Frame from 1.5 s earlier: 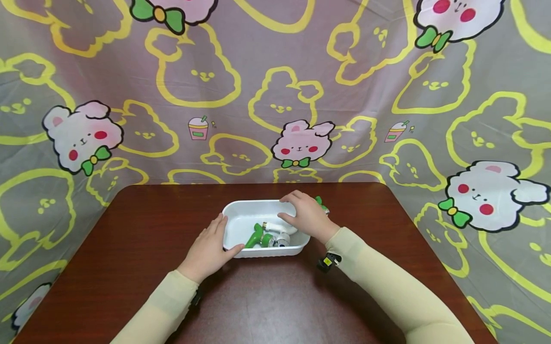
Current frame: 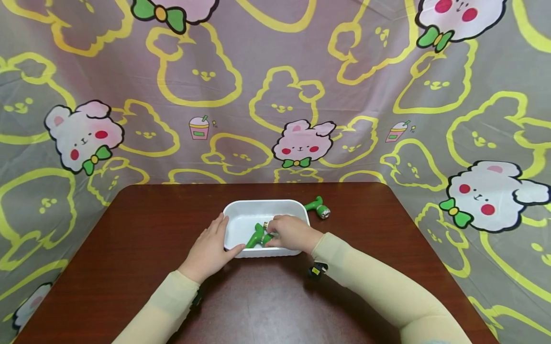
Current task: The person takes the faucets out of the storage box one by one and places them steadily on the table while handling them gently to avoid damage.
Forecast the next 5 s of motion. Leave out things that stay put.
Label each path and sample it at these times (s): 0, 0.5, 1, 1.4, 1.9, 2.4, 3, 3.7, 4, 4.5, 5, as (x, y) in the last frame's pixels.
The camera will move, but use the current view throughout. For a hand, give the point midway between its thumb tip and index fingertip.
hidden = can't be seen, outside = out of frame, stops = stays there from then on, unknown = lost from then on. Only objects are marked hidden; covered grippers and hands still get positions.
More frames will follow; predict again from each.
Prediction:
green faucet: (259, 237) (260, 237) (259, 237) (259, 236) (260, 235) (261, 232) (262, 231) (263, 227) (264, 225) (268, 221) (273, 216)
right hand: (267, 243) (267, 244) (268, 244) (268, 241) (269, 235) (270, 232) (268, 230) (269, 227) (270, 225) (273, 220) (281, 216)

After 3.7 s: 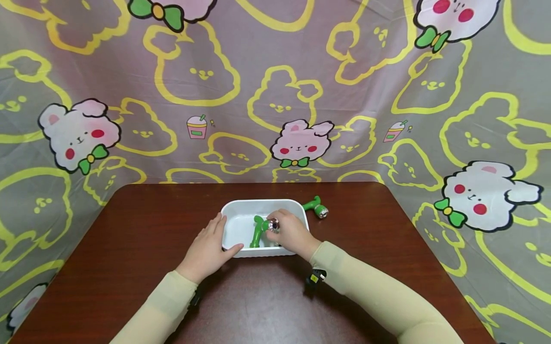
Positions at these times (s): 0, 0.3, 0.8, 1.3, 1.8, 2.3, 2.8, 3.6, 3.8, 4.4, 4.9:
green faucet: (261, 227) (262, 226) (265, 221) (271, 216) (276, 214) (283, 210) (292, 206) (304, 202) (308, 201) (319, 200) (326, 204)
right hand: (266, 227) (268, 225) (271, 220) (279, 216) (283, 214) (291, 211) (300, 210) (313, 204) (317, 203) (330, 201) (337, 206)

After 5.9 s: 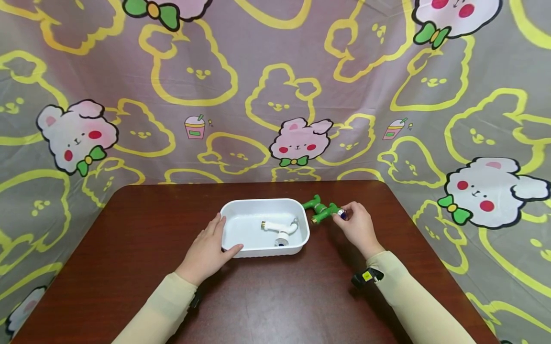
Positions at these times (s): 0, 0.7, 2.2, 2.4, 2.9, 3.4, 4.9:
right hand: (338, 214) (338, 216) (340, 222) (340, 224) (339, 225) (339, 226) (332, 204)

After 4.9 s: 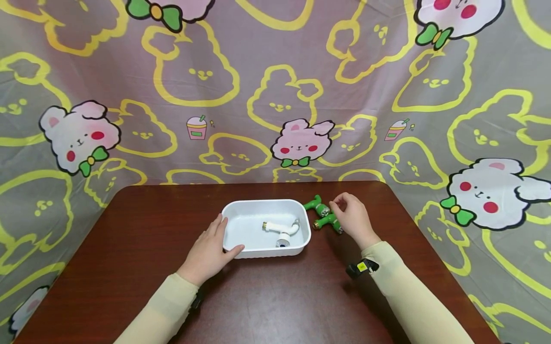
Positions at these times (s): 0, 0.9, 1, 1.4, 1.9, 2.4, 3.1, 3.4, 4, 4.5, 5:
right hand: (333, 204) (314, 206) (312, 207) (300, 215) (289, 225) (284, 231) (278, 240) (278, 241) (278, 241) (280, 239) (279, 236)

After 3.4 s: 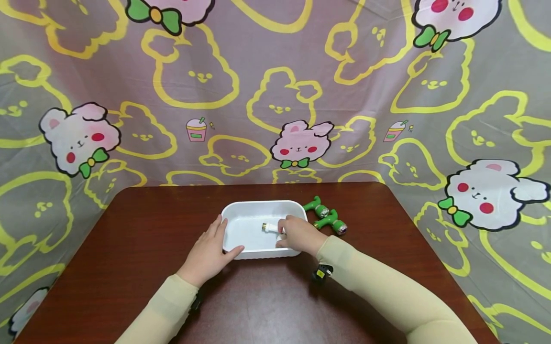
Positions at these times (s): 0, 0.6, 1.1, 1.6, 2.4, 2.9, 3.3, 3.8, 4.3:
right hand: (278, 242) (277, 242) (280, 240) (279, 238) (281, 236) (281, 232) (280, 230) stops

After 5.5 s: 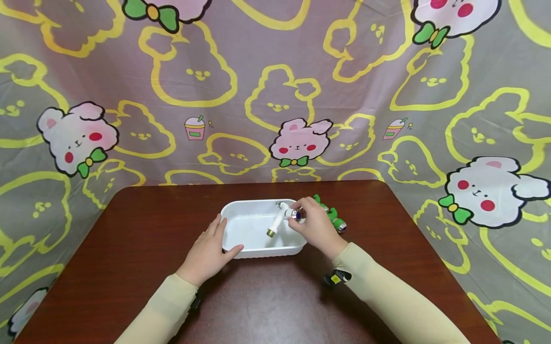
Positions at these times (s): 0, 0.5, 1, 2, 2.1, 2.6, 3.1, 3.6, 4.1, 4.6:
white faucet: (282, 215) (295, 212) (310, 209) (341, 218) (341, 219) (347, 225) (349, 229) (349, 233) stops
right hand: (290, 216) (302, 216) (319, 212) (349, 221) (351, 222) (356, 227) (359, 232) (358, 237) (359, 242) (359, 247)

